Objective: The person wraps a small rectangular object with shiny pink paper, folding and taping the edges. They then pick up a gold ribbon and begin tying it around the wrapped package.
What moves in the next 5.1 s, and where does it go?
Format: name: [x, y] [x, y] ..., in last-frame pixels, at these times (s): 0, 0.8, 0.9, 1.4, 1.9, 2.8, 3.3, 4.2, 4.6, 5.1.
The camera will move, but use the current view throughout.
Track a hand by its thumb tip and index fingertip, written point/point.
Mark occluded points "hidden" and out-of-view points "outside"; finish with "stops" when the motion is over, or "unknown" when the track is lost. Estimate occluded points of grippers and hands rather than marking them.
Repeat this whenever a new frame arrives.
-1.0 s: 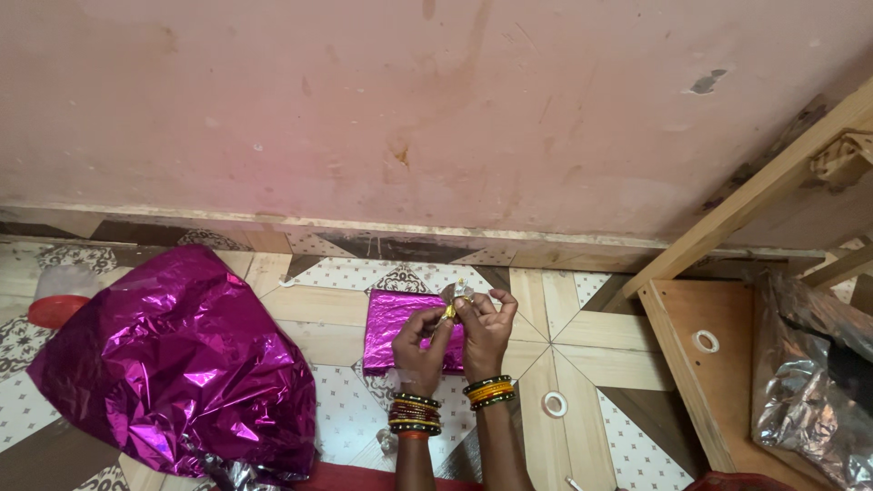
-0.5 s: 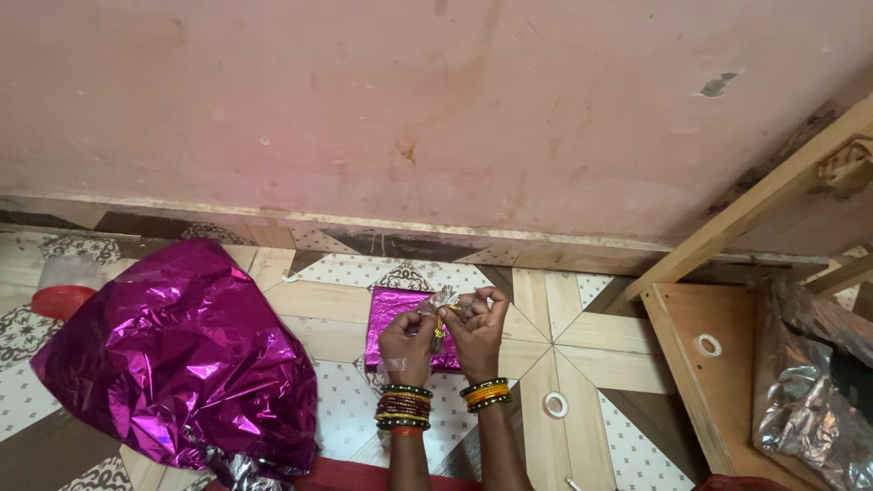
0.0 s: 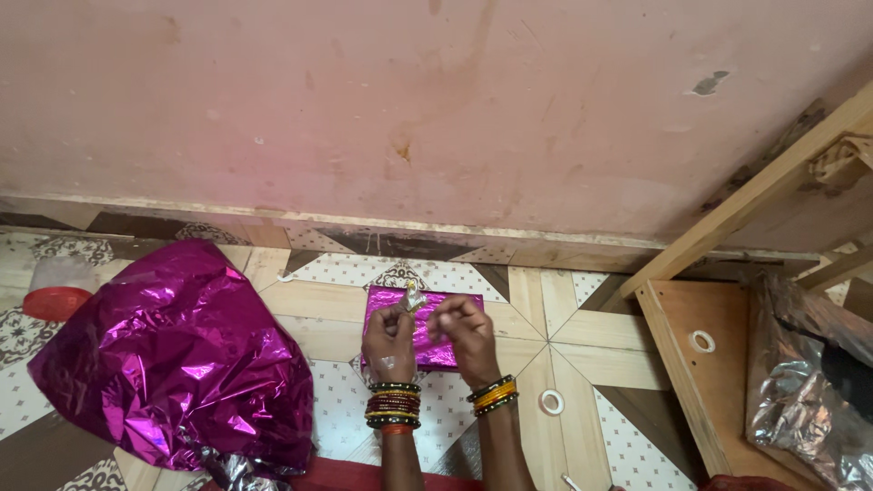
gold and silver ribbon: [412, 300] [419, 315] [420, 314] [413, 310] [422, 310] [430, 318] [417, 311] [400, 309] [414, 303] [424, 305]
left hand: [406, 314]/[402, 313] [411, 331]/[407, 318] [407, 331]/[405, 317] [404, 315]/[402, 311] [411, 314]/[413, 311] [419, 306]/[418, 303] [407, 306]/[409, 311] [399, 303]/[394, 313] [416, 303]/[411, 306] [428, 309]/[422, 311]
right hand: [444, 316]/[440, 311] [412, 342]/[412, 314] [409, 340]/[412, 323] [443, 311]/[437, 303] [437, 318]/[431, 310] [446, 313]/[435, 314] [433, 323]/[437, 319] [424, 320]/[422, 314] [431, 315]/[429, 312] [439, 316]/[440, 320]

